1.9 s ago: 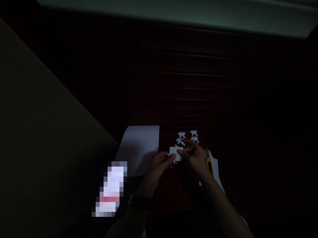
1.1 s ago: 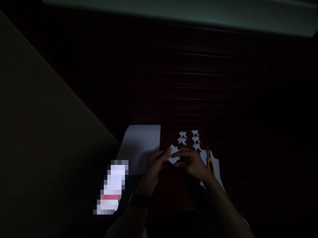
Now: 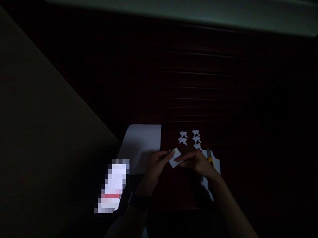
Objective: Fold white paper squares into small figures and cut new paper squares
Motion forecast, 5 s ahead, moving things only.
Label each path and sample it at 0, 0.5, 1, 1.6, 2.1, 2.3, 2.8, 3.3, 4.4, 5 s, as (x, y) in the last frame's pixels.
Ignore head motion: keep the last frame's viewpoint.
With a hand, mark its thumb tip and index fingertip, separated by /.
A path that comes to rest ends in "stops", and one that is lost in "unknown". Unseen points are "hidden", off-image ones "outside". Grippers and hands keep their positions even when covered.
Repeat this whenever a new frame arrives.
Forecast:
white folded paper figure: (175, 157) (177, 149) (177, 148) (177, 147) (177, 149) (176, 150) (176, 148) (175, 148) stops
left hand: (174, 153)/(174, 156) (177, 156)/(177, 153) (175, 154)/(177, 153) (177, 156)/(179, 153) (182, 161)/(174, 143) (180, 160)/(178, 149) (178, 157)/(173, 148) (175, 155)/(172, 151) (172, 153)/(170, 147) (171, 152)/(170, 146)
right hand: (181, 165)/(176, 159) (183, 156)/(179, 151) (180, 155)/(180, 152) (182, 153)/(182, 151) (183, 152)/(183, 152) (182, 154)/(182, 154) (181, 152)/(182, 151) (180, 154)/(181, 153) (178, 151)/(182, 152) (178, 152)/(182, 152)

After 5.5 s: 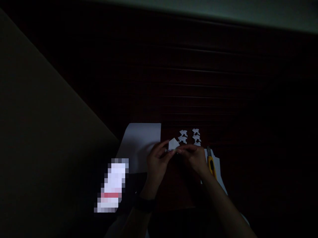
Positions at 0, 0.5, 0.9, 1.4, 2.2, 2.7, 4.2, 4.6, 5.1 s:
left hand: (173, 151)/(169, 141) (172, 149)/(173, 149) (172, 149)/(174, 149) (173, 150)/(175, 149) (175, 152)/(174, 147) (171, 150)/(168, 146) (173, 152)/(171, 149) (175, 154)/(172, 146) (174, 154)/(172, 153)
right hand: (179, 150)/(179, 149) (177, 154)/(175, 152) (176, 155)/(173, 155) (175, 154)/(174, 155) (178, 149)/(175, 150) (179, 147)/(178, 147) (179, 149)/(182, 147) (181, 149)/(183, 146) (179, 151)/(181, 144)

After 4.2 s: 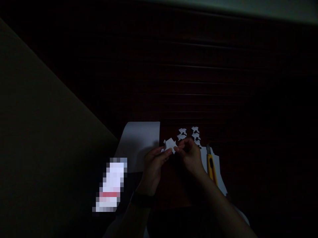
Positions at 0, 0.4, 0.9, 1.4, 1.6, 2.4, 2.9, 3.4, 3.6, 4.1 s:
left hand: (171, 151)/(169, 148) (173, 153)/(170, 145) (173, 153)/(171, 151) (171, 152)/(173, 156) (172, 151)/(173, 158) (174, 152)/(172, 161) (173, 151)/(170, 160) (175, 153)/(174, 153) (172, 152)/(171, 158) (176, 153)/(173, 147)

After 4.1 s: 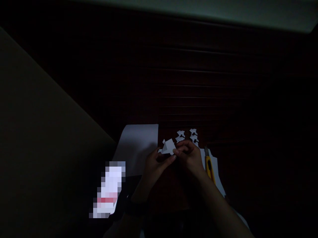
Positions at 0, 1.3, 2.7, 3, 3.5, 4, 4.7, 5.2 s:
white folded paper figure: (168, 147) (168, 155) (172, 153) (172, 152) (170, 147) (173, 147) (172, 146) (173, 150)
left hand: (173, 156)/(171, 151) (166, 153)/(168, 151) (168, 154)/(167, 149) (169, 153)/(168, 149) (168, 152)/(167, 148) (173, 155)/(172, 150) (170, 155)/(163, 145) (170, 156)/(167, 148)
right hand: (175, 151)/(178, 146) (175, 163)/(172, 152) (175, 162)/(171, 157) (173, 158)/(171, 156) (174, 150)/(171, 151) (178, 149)/(174, 150) (174, 150)/(180, 142) (177, 152)/(179, 145)

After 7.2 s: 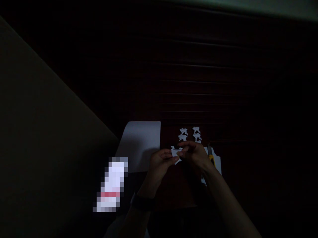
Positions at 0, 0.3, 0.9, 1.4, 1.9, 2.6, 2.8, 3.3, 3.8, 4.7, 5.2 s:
white folded paper figure: (176, 154) (176, 154) (176, 154) (177, 155) (177, 153) (181, 151) (181, 151) (180, 151) (180, 148) (178, 149) (176, 150)

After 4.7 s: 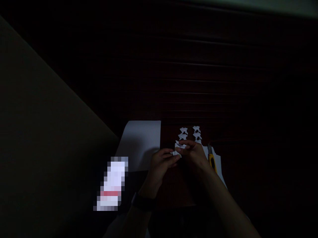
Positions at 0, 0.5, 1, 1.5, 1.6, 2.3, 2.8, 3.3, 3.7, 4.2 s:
white folded paper figure: (178, 148) (176, 149) (175, 150) (172, 156) (173, 157) stops
right hand: (178, 149)/(179, 143) (178, 148)/(179, 143) (179, 150)/(180, 143) (178, 155)/(175, 146) (178, 152)/(176, 147) (177, 151)/(177, 149) (178, 150)/(176, 149) (176, 152)/(176, 150) (177, 152)/(177, 149) (176, 156)/(177, 149)

